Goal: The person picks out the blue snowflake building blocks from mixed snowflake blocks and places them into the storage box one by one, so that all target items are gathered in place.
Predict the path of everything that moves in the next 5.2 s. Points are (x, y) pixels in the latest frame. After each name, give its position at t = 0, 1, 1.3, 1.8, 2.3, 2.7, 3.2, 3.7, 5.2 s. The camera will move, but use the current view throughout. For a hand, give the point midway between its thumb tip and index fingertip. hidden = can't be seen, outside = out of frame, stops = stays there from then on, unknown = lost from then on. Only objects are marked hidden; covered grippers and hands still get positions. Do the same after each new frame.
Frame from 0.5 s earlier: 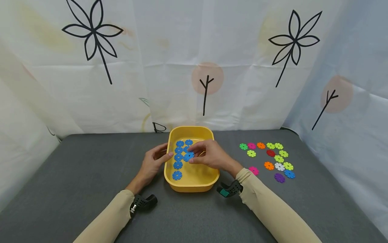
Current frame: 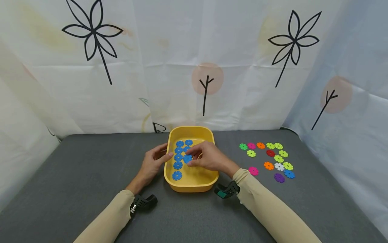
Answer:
right hand: (185, 161) (183, 160) (184, 160) (186, 162) (186, 165) (184, 167) stops

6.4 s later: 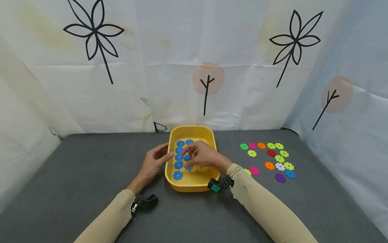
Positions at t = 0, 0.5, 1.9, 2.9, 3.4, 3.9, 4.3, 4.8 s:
right hand: (182, 162) (189, 155) (278, 158) (288, 171) (287, 171) (288, 172) (289, 172) (289, 175)

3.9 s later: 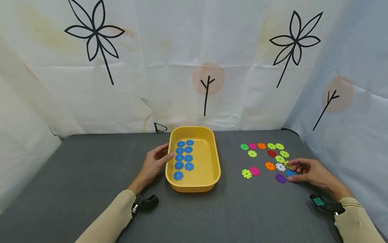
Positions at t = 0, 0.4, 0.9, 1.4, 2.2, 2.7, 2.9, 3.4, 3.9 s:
blue snowflake block: (291, 173) (291, 173) (292, 173) (293, 173) (298, 178) (298, 179) (298, 179) (299, 179) (300, 175)
right hand: (288, 172) (289, 173) (289, 175) (289, 174) (295, 178) (295, 179) (296, 179) (297, 180) (298, 177)

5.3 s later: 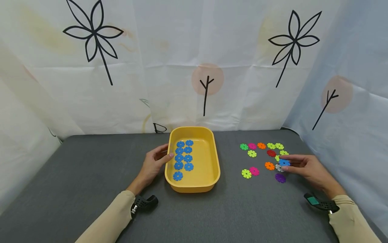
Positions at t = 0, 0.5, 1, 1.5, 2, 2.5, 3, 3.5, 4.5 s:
blue snowflake block: (284, 163) (280, 164) (271, 163) (254, 161) (246, 160) (239, 157) (230, 152) (222, 149) (200, 150)
right hand: (281, 163) (276, 165) (267, 165) (250, 162) (242, 162) (235, 159) (226, 155) (219, 152) (195, 153)

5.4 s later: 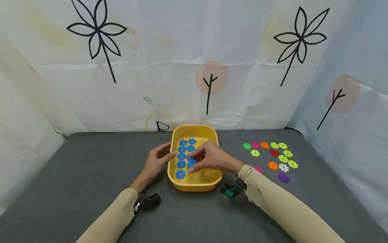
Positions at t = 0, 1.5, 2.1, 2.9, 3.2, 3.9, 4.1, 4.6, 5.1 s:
blue snowflake block: (192, 162) (191, 168) (190, 171) (191, 170) (191, 171) (190, 175) stops
right hand: (187, 166) (185, 172) (185, 176) (186, 176) (186, 177) (188, 177) (188, 177) (187, 167) (202, 150)

